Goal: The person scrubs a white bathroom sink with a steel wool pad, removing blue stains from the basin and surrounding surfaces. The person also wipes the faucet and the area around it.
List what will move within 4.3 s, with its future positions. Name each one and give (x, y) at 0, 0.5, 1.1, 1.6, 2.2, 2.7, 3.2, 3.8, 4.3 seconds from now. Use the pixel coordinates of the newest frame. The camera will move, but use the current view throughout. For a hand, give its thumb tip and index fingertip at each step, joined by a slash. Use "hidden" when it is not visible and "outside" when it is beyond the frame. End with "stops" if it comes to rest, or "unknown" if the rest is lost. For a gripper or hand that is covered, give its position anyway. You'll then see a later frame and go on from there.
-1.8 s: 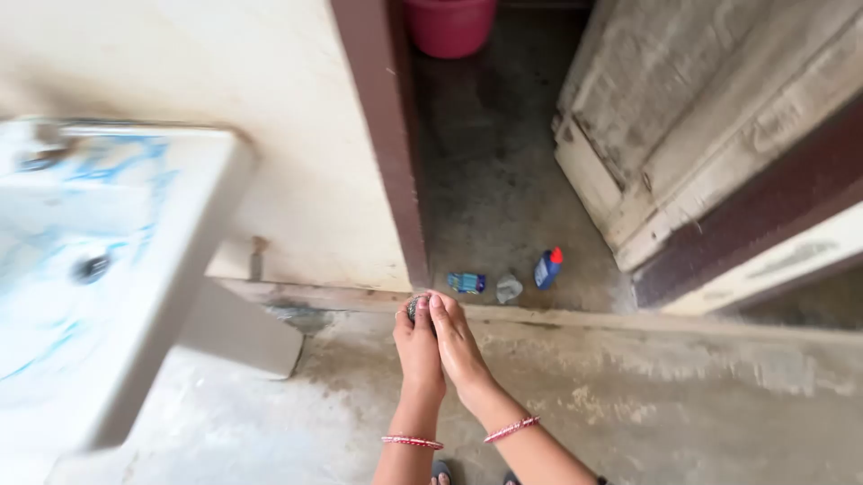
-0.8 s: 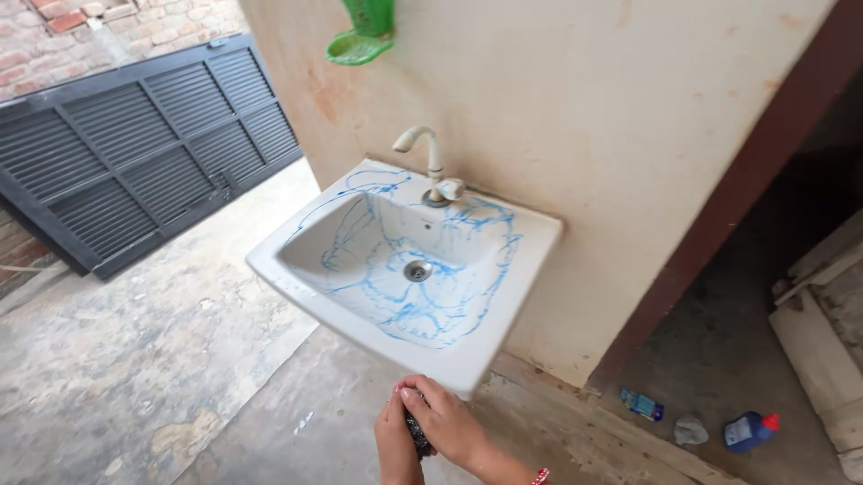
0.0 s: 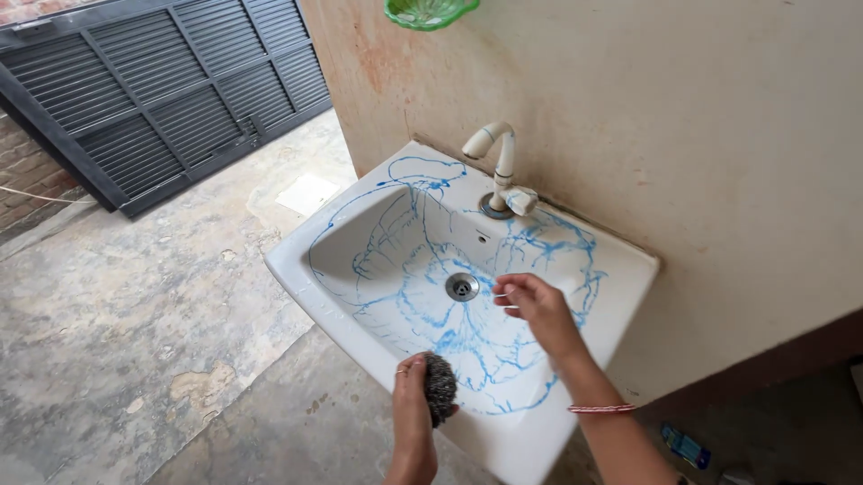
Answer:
steel wool pad: (438, 388) (465, 412) (398, 315) (425, 289) (470, 240) (480, 225) (461, 252) (433, 270) (433, 297)
white faucet knob: (520, 201) (520, 201) (504, 197) (509, 197) (518, 204) (505, 197) (509, 206) (507, 213) (491, 207)
left hand: (416, 362)/(429, 357) (470, 375)/(479, 384) (383, 287)/(402, 293) (416, 265)/(430, 274) (462, 220)/(482, 225) (472, 200)/(489, 202) (463, 224)/(466, 240) (427, 248)/(438, 248) (419, 274)/(434, 274)
right hand: (510, 287)/(497, 284) (530, 247)/(528, 252) (503, 209)/(522, 195) (506, 212)/(524, 192) (515, 227)/(533, 199) (510, 224)/(524, 191) (504, 212)/(532, 210) (507, 227)/(531, 208) (417, 293)/(420, 270)

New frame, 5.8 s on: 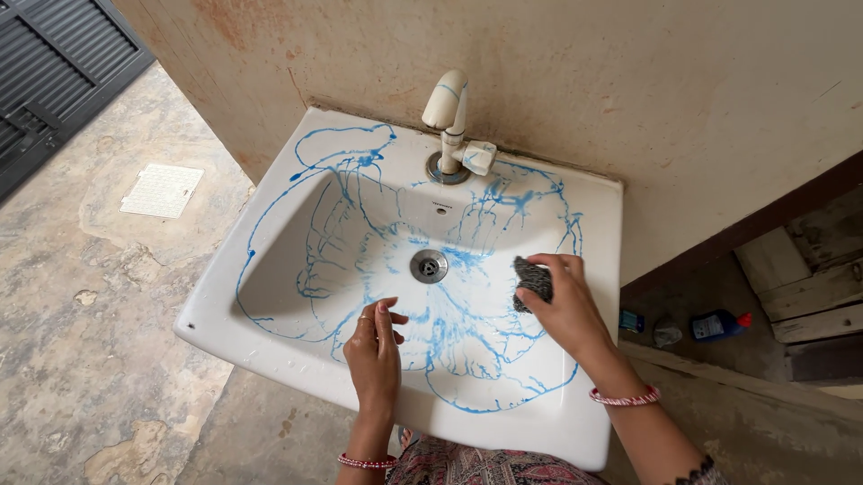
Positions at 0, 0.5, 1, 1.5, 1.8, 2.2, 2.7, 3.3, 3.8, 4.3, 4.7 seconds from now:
steel wool pad: (533, 284) (414, 358) (450, 305) (477, 262) (428, 306) (404, 309) (452, 332) (464, 326) (435, 362) (385, 348) (373, 233)
left hand: (384, 305)/(396, 302) (326, 309)/(337, 296) (336, 305)/(348, 295) (358, 308)/(356, 297) (360, 308)/(360, 299) (360, 310)/(359, 299) (360, 307)/(360, 298) (360, 305)/(361, 297) (360, 303)/(361, 295) (329, 303)/(318, 287) (272, 272)/(251, 258)
right hand: (519, 291)/(531, 262) (411, 367)/(405, 350) (468, 321)/(453, 316) (478, 285)/(472, 278) (438, 324)/(431, 316) (421, 332)/(404, 320) (468, 351)/(451, 341) (485, 349)/(470, 342) (449, 377)/(434, 364) (401, 362)/(383, 349) (383, 270)/(369, 236)

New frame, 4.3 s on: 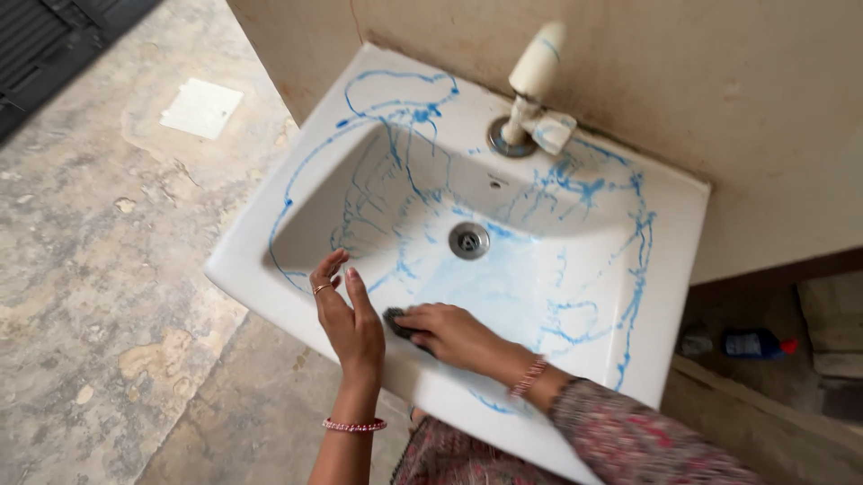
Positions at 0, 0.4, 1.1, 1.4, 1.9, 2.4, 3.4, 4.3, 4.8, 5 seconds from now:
steel wool pad: (402, 323) (402, 200) (421, 228) (408, 179) (372, 205) (393, 199) hidden (505, 377) (539, 402) (530, 401)
left hand: (350, 272)/(341, 254) (294, 231)/(274, 213) (282, 226)/(284, 211) (281, 229)/(284, 218) (281, 229)/(289, 221) (293, 221)/(304, 216) (352, 139)/(345, 117) (343, 130)/(335, 116) (259, 164)/(256, 142) (243, 184)/(244, 158)
right hand: (416, 340)/(399, 324) (407, 240)/(398, 202) (446, 258)/(416, 234) (431, 209)/(411, 182) (389, 241)/(371, 212) (398, 237)/(387, 206) (475, 354)/(483, 349) (500, 408)/(506, 377) (521, 428)/(531, 403) (507, 414)/(522, 389)

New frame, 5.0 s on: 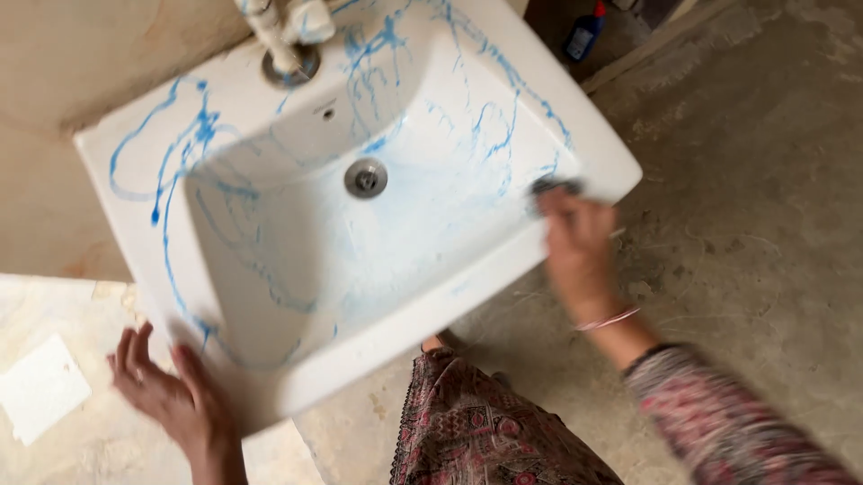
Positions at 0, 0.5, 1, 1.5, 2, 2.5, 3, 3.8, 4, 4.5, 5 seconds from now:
steel wool pad: (553, 191) (339, 333) (292, 370) (429, 285) (394, 301) (367, 314) (361, 264) (273, 291) (308, 265) (300, 243) (319, 338)
left hand: (179, 342)/(149, 331) (217, 348)/(186, 338) (215, 366)/(201, 353) (222, 373)/(204, 365) (226, 362)/(199, 346) (168, 297)/(136, 275) (173, 280)/(145, 261) (169, 278)/(143, 257) (169, 278)/(147, 257) (172, 278)/(152, 262) (163, 277)/(147, 261)
right hand: (551, 219)/(540, 191) (347, 357)/(329, 342) (309, 395)/(289, 378) (437, 301)/(427, 290) (462, 241)/(473, 247) (386, 326)/(361, 320) (384, 281)/(359, 267) (271, 307)/(267, 275) (312, 275)/(305, 253) (314, 272)/(302, 254) (334, 342)/(335, 344)

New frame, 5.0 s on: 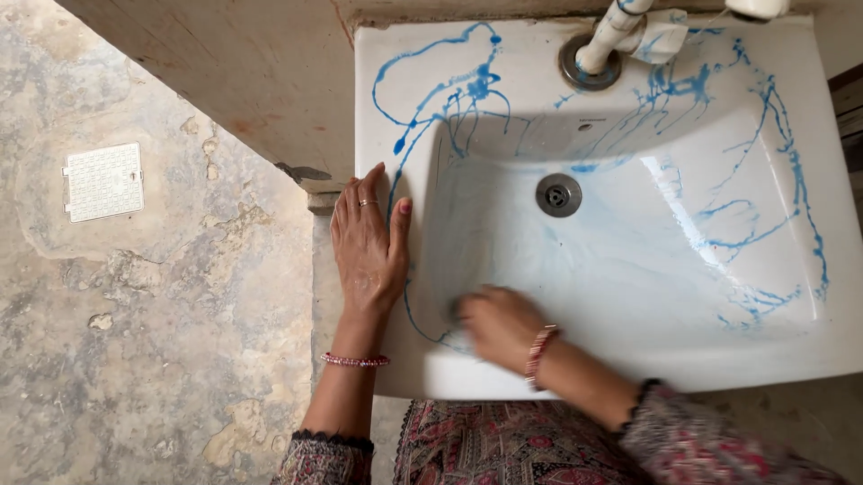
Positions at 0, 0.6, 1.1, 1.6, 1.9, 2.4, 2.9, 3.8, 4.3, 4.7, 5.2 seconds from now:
steel wool pad: (461, 313) (454, 326) (460, 256) (390, 260) (389, 140) (373, 146) (448, 39) (407, 70) (400, 71) (438, 38) (370, 44)
left hand: (403, 200)/(376, 167) (394, 204)/(374, 174) (385, 208)/(373, 177) (261, 239)/(321, 182) (286, 249)/(310, 200) (307, 249)/(308, 201) (380, 147)/(360, 119) (386, 145)/(369, 117) (372, 145)/(362, 115) stops
right hand: (477, 325)/(473, 326) (468, 338)/(465, 335) (468, 279)/(469, 261) (427, 302)/(398, 283) (400, 179)/(384, 158) (401, 181)/(372, 163) (453, 79)/(436, 47) (422, 113)/(397, 79) (413, 109)/(393, 80) (438, 72)/(427, 41) (375, 66)/(366, 51)

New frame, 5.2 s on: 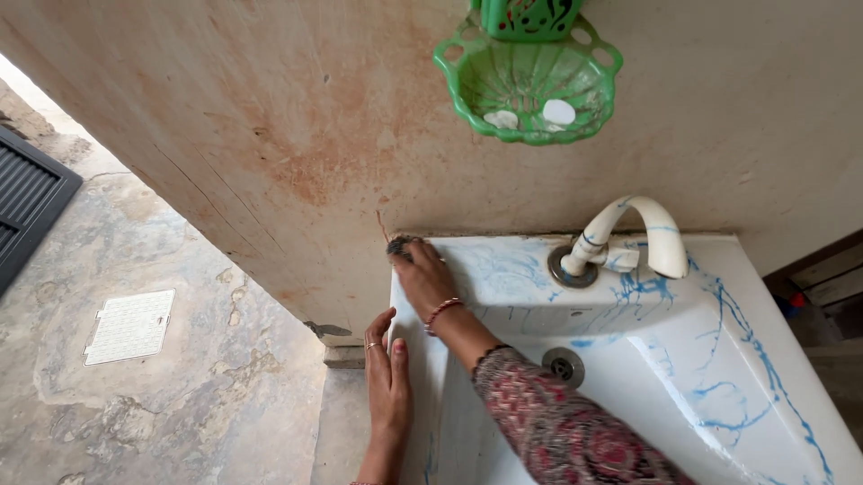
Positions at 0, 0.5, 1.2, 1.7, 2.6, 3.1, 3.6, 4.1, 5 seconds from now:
steel wool pad: (401, 248) (432, 244) (541, 256) (538, 252) (400, 331) (401, 339) (401, 363) outside outside
left hand: (394, 337)/(387, 309) (400, 334)/(392, 309) (393, 328)/(386, 302) (394, 331)/(388, 309) (393, 336)/(388, 312) (406, 380)/(393, 354) (415, 413)/(404, 376) outside outside
right hand: (403, 263)/(397, 253) (429, 258)/(430, 257) (532, 274)/(533, 263) (529, 266)/(529, 261) (405, 355)/(400, 341) (416, 363)/(408, 352) (418, 389)/(404, 371) outside outside

